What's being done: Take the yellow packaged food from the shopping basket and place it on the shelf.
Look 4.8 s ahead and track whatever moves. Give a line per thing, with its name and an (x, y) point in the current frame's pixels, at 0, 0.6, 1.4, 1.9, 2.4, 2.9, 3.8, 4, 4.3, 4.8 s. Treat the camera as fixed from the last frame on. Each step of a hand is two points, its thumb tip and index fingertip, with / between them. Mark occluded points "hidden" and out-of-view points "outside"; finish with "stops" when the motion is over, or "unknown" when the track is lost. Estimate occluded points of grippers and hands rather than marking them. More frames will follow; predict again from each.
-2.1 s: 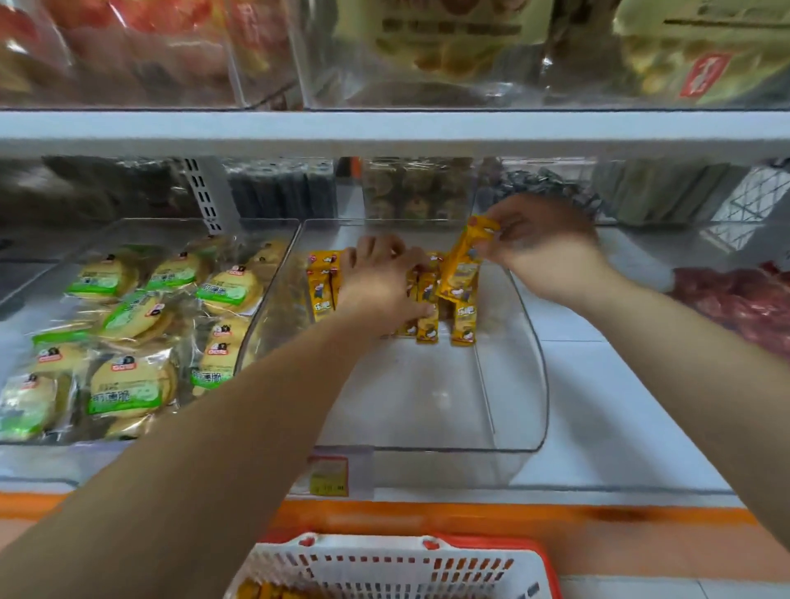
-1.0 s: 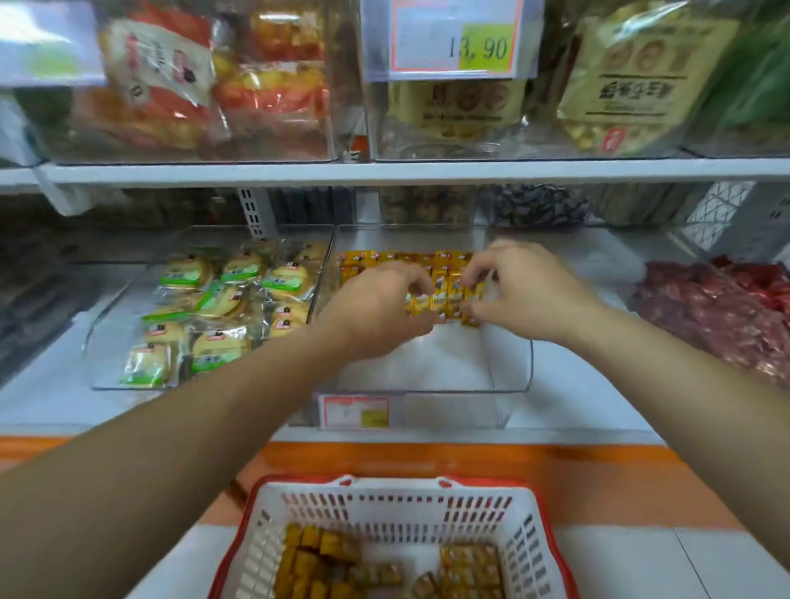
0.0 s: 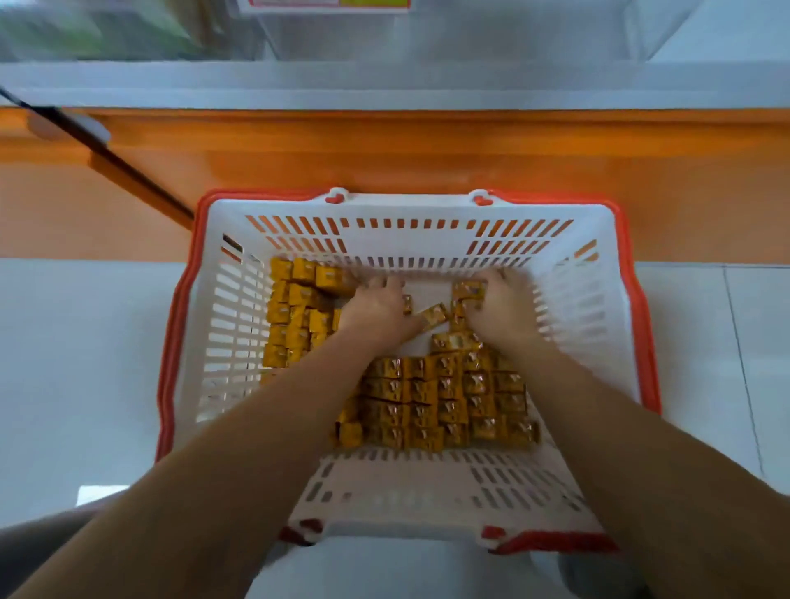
yellow snack packet: (469, 290) (470, 302) (467, 287) (479, 293) (497, 250) hidden hidden hidden outside outside
yellow snack packet: (462, 310) (465, 322) (451, 320) (450, 316) (446, 293) hidden hidden hidden hidden hidden
yellow snack packet: (431, 317) (425, 316) (424, 312) (427, 304) (407, 272) hidden hidden hidden hidden hidden
yellow snack packet: (405, 304) (408, 297) (418, 294) (414, 286) (368, 277) hidden hidden hidden hidden hidden
left hand: (426, 319)/(395, 283) (412, 325)/(401, 281) (432, 301)/(420, 283) (435, 297)/(426, 282) (429, 251)/(414, 241) unknown
right hand: (468, 310)/(474, 284) (469, 327)/(480, 292) (436, 301)/(450, 314) (442, 298)/(444, 291) (431, 259)/(435, 248) unknown

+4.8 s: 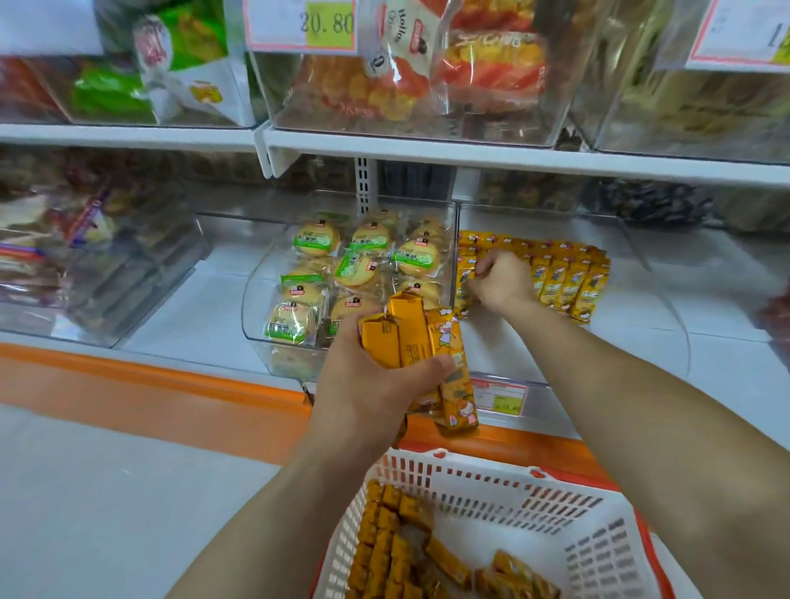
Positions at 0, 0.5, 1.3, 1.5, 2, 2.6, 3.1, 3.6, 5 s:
yellow snack packet: (451, 369) (468, 380) (541, 322) (510, 292) (484, 288) stops
yellow snack packet: (413, 346) (429, 359) (459, 373) (456, 368) (442, 363) (488, 390) (570, 438) (562, 392) (504, 289)
yellow snack packet: (383, 356) (395, 367) (423, 394) (421, 390) (411, 386) (449, 412) (514, 444) (473, 398) (443, 367)
left hand: (455, 357)/(408, 313) (474, 370)/(438, 340) (464, 369)/(451, 351) (459, 360)/(444, 330) (445, 354)/(429, 326) (495, 385)/(477, 372) (582, 444)/(550, 405) (524, 370)/(509, 371) (475, 357)/(443, 322)
right hand: (465, 284)/(476, 276) (507, 356)/(497, 338) (537, 327)/(564, 284) (507, 295)/(529, 263) (484, 289)/(493, 262) (535, 377)/(528, 347) (557, 382)/(563, 369) (573, 384)/(578, 386) (507, 290)/(525, 276)

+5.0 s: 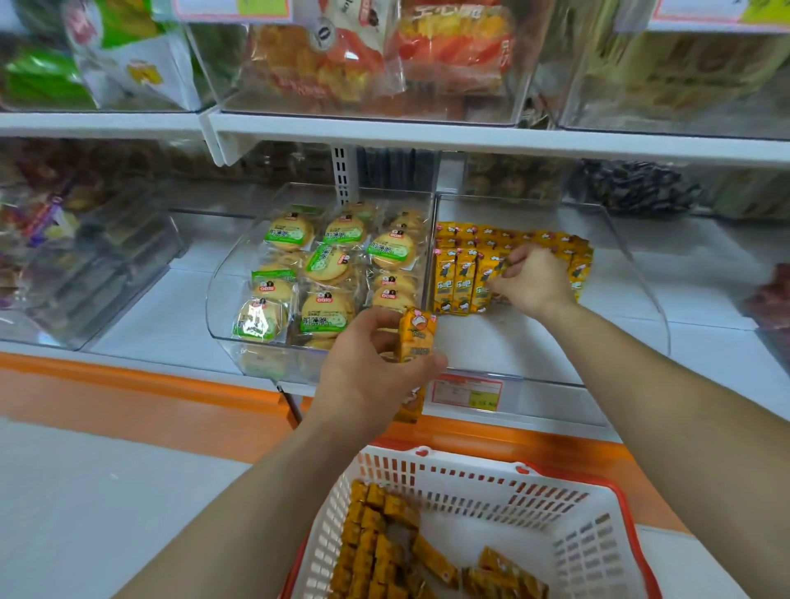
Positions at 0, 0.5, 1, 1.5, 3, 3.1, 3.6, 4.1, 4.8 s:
yellow snack packet: (413, 363) (486, 406) (481, 362) (512, 330) (505, 285) stops
yellow snack packet: hidden hidden hidden (524, 590) (524, 590) (524, 590) (489, 564) (494, 572) (509, 548)
yellow snack packet: hidden hidden hidden outside outside outside (477, 579) (477, 586) (491, 551)
yellow snack packet: (434, 559) (434, 559) (434, 559) (434, 559) (434, 559) (434, 559) (451, 571) (451, 572) (442, 542)
left hand: (446, 352)/(413, 315) (536, 415)/(511, 364) (512, 376)/(476, 337) (495, 361)/(474, 316) (442, 559)/(438, 530) (435, 568)/(430, 541) (450, 567)/(450, 540) (454, 564)/(442, 557) (446, 569)/(439, 528)
right hand: (489, 282)/(506, 267) (519, 369)/(507, 346) (519, 403)/(520, 407) (540, 313)/(540, 283) (513, 530)/(518, 531) (515, 549)/(518, 547) (475, 579)/(498, 553) (477, 587)/(499, 584) (492, 540)/(511, 533)

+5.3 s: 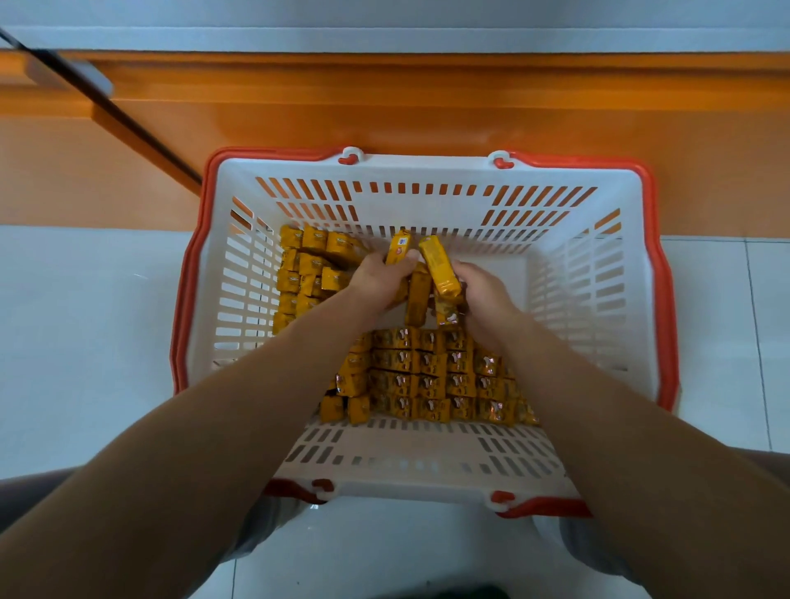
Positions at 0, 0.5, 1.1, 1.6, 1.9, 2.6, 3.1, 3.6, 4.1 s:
yellow snack packet: (447, 309) (451, 312) (514, 241) hidden hidden outside outside hidden hidden
yellow snack packet: (439, 267) (447, 262) (478, 222) hidden hidden hidden hidden hidden hidden
yellow snack packet: (417, 296) (418, 306) (449, 259) hidden hidden hidden hidden hidden hidden
yellow snack packet: (397, 256) (409, 253) (418, 215) hidden hidden hidden hidden hidden hidden
left hand: (415, 249)/(410, 258) (426, 258)/(418, 260) (460, 193)/(466, 204) unknown
right hand: (447, 261)/(431, 270) (458, 258)/(445, 259) (487, 205)/(498, 175) unknown

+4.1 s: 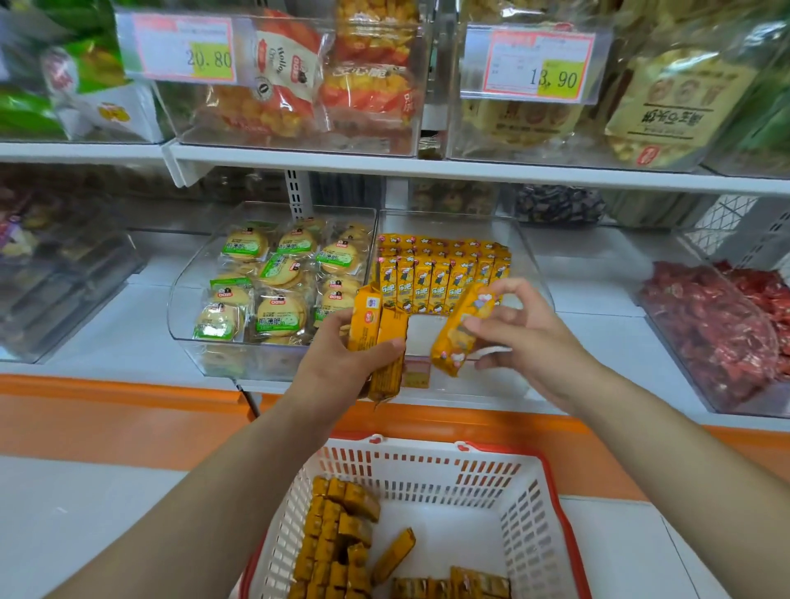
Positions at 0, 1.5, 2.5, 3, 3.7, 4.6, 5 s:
yellow snack packet: (463, 329) (475, 288) stops
yellow snack packet: (389, 354) (450, 369) (454, 369) (502, 297) (494, 291) (505, 296) (505, 296)
yellow snack packet: (364, 326) (425, 341) (389, 325) (395, 337) (410, 337) (447, 355) (497, 313)
left hand: (401, 341)/(375, 315) (446, 373)/(440, 328) (429, 339)/(418, 328) (407, 346)/(408, 326) (419, 346)/(407, 332) (446, 345)/(422, 310) (477, 341)/(479, 330)
right hand: (465, 324)/(483, 294) (448, 331)/(444, 306) (431, 356)/(434, 319) (500, 292)/(507, 276) (494, 280)/(491, 262) (455, 352)/(458, 352) (496, 301)/(502, 272)

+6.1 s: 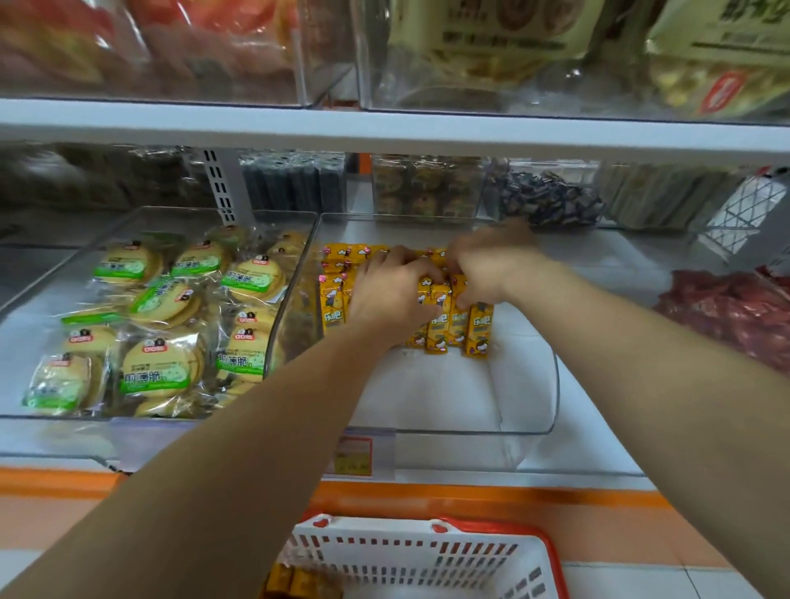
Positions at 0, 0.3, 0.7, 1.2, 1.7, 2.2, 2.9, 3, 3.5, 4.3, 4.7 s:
yellow snack packet: outside outside outside outside outside outside outside outside outside (513, 567) outside
left hand: (437, 307)/(439, 278) (432, 298)/(430, 261) outside/(353, 574) outside/(309, 590) outside outside outside/(304, 587) outside/(305, 597) outside outside/(381, 552) (355, 550)/(362, 512)
right hand: (455, 304)/(454, 271) (445, 306)/(456, 273) (411, 536)/(413, 511) outside outside outside outside outside (433, 589)/(418, 578) (452, 534)/(431, 510) (398, 597)/(384, 544)

